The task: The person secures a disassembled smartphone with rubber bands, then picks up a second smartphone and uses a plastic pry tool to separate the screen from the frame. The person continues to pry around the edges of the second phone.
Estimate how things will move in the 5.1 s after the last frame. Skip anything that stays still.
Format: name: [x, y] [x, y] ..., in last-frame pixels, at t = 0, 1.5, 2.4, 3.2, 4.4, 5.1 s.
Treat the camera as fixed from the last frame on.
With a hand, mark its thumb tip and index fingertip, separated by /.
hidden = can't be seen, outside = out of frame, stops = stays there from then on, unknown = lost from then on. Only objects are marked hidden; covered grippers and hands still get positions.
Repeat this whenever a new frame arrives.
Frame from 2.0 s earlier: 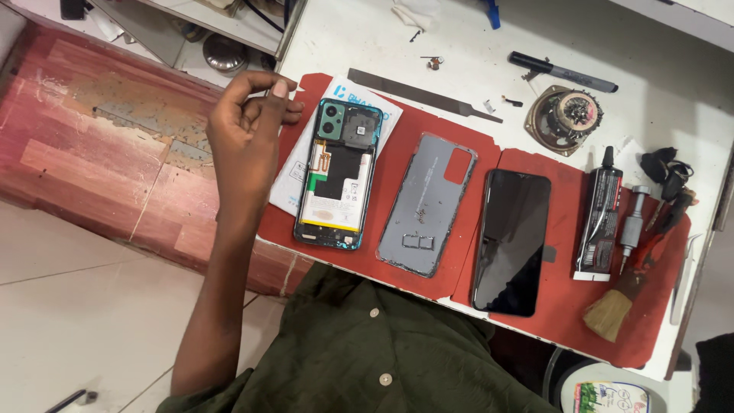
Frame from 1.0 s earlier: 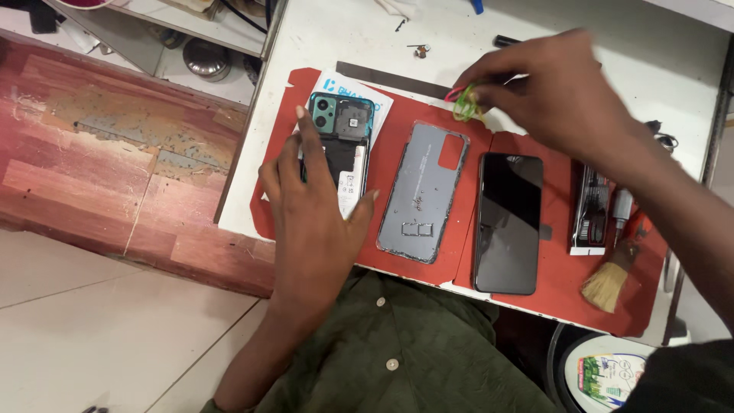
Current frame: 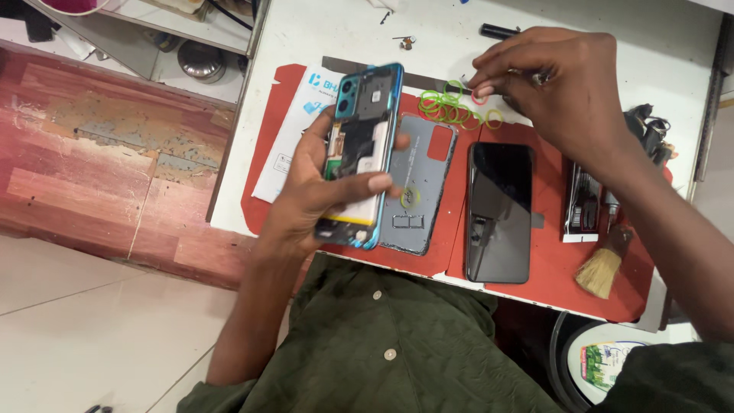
opened teal smartphone: [360, 156] [489, 247] [469, 201] [470, 258] [395, 176] [492, 219]
pink rubber band: [478, 95] [562, 243] [479, 200] [502, 247] hidden [486, 179]
green rubber band: hidden [428, 127] [428, 127] [428, 127] [450, 172] [593, 264]
left hand: [384, 181]/[373, 108] [494, 256]/[488, 190] [494, 157]/[519, 153] [411, 182]/[433, 142] [438, 180]/[432, 157] [531, 254]/[519, 227]
right hand: [493, 76]/[483, 70] [521, 297]/[572, 166] [476, 288]/[455, 255] [563, 264]/[542, 239] [468, 165]/[456, 173] [593, 276]/[592, 216]

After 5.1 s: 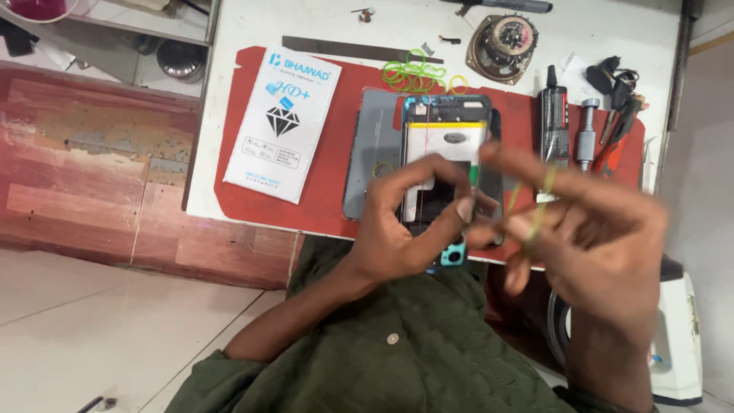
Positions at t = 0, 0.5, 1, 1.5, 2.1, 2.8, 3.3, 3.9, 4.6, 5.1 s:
opened teal smartphone: [443, 178] [457, 213] [451, 212] [426, 182] [402, 163] [342, 173] [351, 173] [364, 148] [440, 244] [416, 234]
pink rubber band: [425, 135] [443, 197] [434, 195] [408, 181] [386, 168] [326, 186] [337, 185] [344, 128] [368, 184] [387, 226]
green rubber band: [537, 206] [502, 195] [494, 191] [452, 191] [429, 159] [353, 167] [362, 161] [385, 113] [413, 181] [435, 235]
green rubber band: hidden hidden hidden hidden hidden [427, 84] [453, 77] [455, 210] [471, 263] [534, 284]
left hand: [478, 206]/[463, 180] [460, 230]/[473, 208] [463, 227]/[469, 194] [438, 153]/[459, 153] [418, 135]/[426, 129] [307, 131]/[344, 121] [371, 149]/[349, 89] [410, 170]/[399, 177] [442, 263]/[472, 167] [427, 206]/[432, 113]
right hand: [544, 222]/[545, 164] [480, 248]/[475, 140] [475, 251]/[464, 140] [443, 286]/[418, 264] [489, 217]/[471, 188] [428, 91]/[431, 80] [475, 72]/[482, 65] [539, 239]/[520, 258] [467, 313]/[440, 214] [682, 387]/[595, 351]

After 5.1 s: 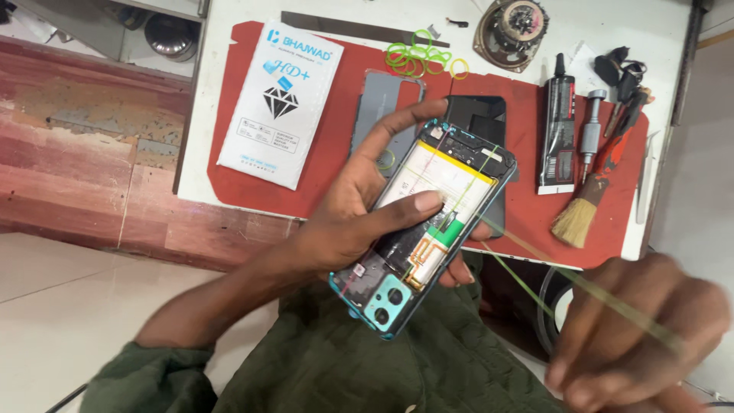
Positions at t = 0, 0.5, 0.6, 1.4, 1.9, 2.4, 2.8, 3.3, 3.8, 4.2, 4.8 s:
opened teal smartphone: [422, 227] [452, 229] [449, 236] [377, 232] [360, 207] [350, 158] [404, 149] [435, 154] [440, 143] [452, 228] [455, 219]
pink rubber band: [392, 218] [380, 224] [378, 225] [363, 232] [338, 204] hidden hidden hidden [402, 162] [428, 191] [466, 235]
green rubber band: [445, 229] [420, 238] [415, 239] [384, 250] [382, 212] hidden hidden hidden [441, 124] [442, 153] [443, 194]
green rubber band: [539, 281] [478, 234] [462, 247] [419, 213] [391, 171] [352, 111] [404, 105] [433, 108] [401, 111] [398, 179] [395, 273]
green rubber band: hidden hidden hidden hidden [453, 65] [460, 53] [458, 154] [581, 225] [498, 193] [471, 229] [567, 277]
left hand: [436, 199]/[442, 102] [432, 262]/[472, 188] [421, 264]/[465, 204] [410, 230]/[441, 147] [386, 189]/[392, 105] [380, 143]/[381, 86] [448, 154]/[437, 156] [450, 153]/[451, 163] [440, 192]/[373, 98] [417, 227]/[512, 164] [447, 216]/[453, 168]
right hand: [684, 388]/[599, 351] [457, 258]/[459, 179] [459, 257]/[447, 200] [465, 200]/[444, 177] [462, 74]/[465, 52] [476, 68]/[474, 56] [480, 172]/[472, 156] [578, 248]/[619, 131] [461, 207]/[495, 159] [469, 243]/[470, 213] [595, 312]/[556, 287]

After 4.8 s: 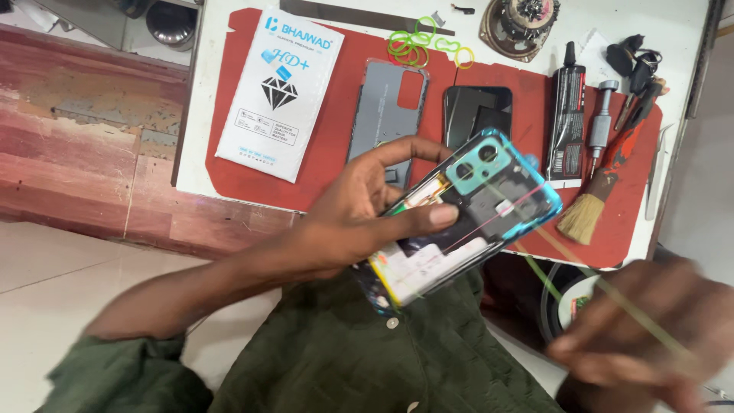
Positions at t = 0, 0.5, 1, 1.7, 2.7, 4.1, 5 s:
opened teal smartphone: [453, 220] [493, 197] [446, 224] [315, 110] [430, 132] [471, 228] [468, 237]
pink rubber band: [464, 237] [510, 219] [431, 170] [335, 111] [452, 128] hidden hidden
green rubber band: [442, 195] hidden hidden [290, 102] hidden hidden hidden
green rubber band: [391, 275] hidden hidden [308, 172] hidden hidden hidden
green rubber band: [568, 281] [609, 219] [474, 222] [324, 43] [449, 87] [541, 236] [529, 243]
green rubber band: hidden hidden hidden [428, 39] [444, 194] [514, 230] [498, 235]
left hand: [444, 218]/[452, 168] [491, 226]/[499, 144] [430, 242]/[474, 185] [309, 123]/[282, 46] [435, 189]/[423, 178] [469, 251]/[469, 207] [447, 245]/[449, 218]
right hand: [597, 318]/[556, 291] [547, 206]/[664, 131] [488, 246]/[475, 183] [442, 47]/[436, 33] [463, 198]/[453, 203] [502, 248]/[497, 210] [483, 251]/[486, 211]

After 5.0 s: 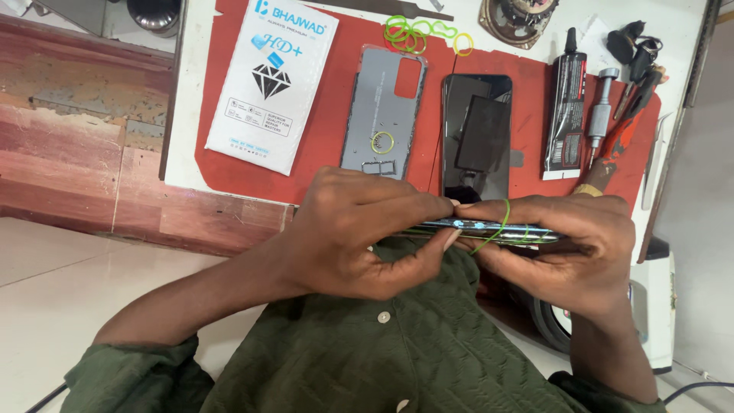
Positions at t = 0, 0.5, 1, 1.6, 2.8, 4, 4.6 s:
opened teal smartphone: [464, 229] [457, 230] [456, 235] [428, 165] [525, 185] [447, 222] [440, 229]
pink rubber band: hidden hidden [462, 258] [435, 183] hidden hidden hidden
green rubber band: [528, 235] [524, 228] [509, 239] [485, 144] [591, 173] [508, 225] [499, 235]
green rubber band: [495, 226] [456, 222] [436, 229] [434, 244] [605, 231] [454, 212] [444, 218]
left hand: [443, 238]/[444, 210] [446, 239]/[440, 216] [444, 264]/[460, 192] [405, 147]/[409, 142] [483, 220]/[452, 166] [434, 229]/[439, 204] [423, 234]/[409, 223]
right hand: [480, 242]/[483, 201] [451, 289]/[471, 208] [491, 319]/[462, 214] [443, 378]/[461, 320] [488, 248]/[679, 142] [451, 234]/[455, 205] [441, 243]/[441, 203]

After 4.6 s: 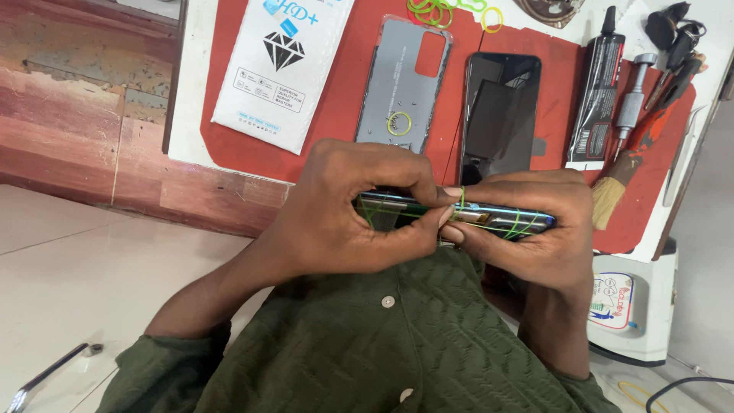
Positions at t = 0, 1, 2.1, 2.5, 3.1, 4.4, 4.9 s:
opened teal smartphone: [456, 215] [455, 215] [444, 191] [449, 201] [222, 22] [277, 24] [293, 30]
pink rubber band: hidden hidden [460, 215] [462, 225] [259, 41] [297, 23] [308, 28]
green rubber band: [367, 210] [368, 214] [391, 213] [391, 230] [227, 106] hidden [286, 97]
green rubber band: [518, 224] [516, 225] [515, 195] [514, 194] hidden outside outside
green rubber band: [461, 203] [459, 200] [453, 196] [447, 208] [223, 8] [279, 39] [294, 45]
black smartphone screen: [500, 123] [500, 123] [500, 123] [500, 123] [500, 123] [522, 104] [520, 113]
left hand: [440, 218]/[426, 206] [441, 220]/[424, 208] [437, 152]/[451, 147] [436, 160]/[468, 158] [252, 26]/outside [324, 76]/outside [337, 93]/outside
right hand: [454, 230]/[457, 189] [452, 229]/[457, 190] [538, 139]/[495, 146] [522, 139]/[486, 151] [555, 112]/[568, 86] [472, 139]/[562, 101] [428, 128]/[461, 96]

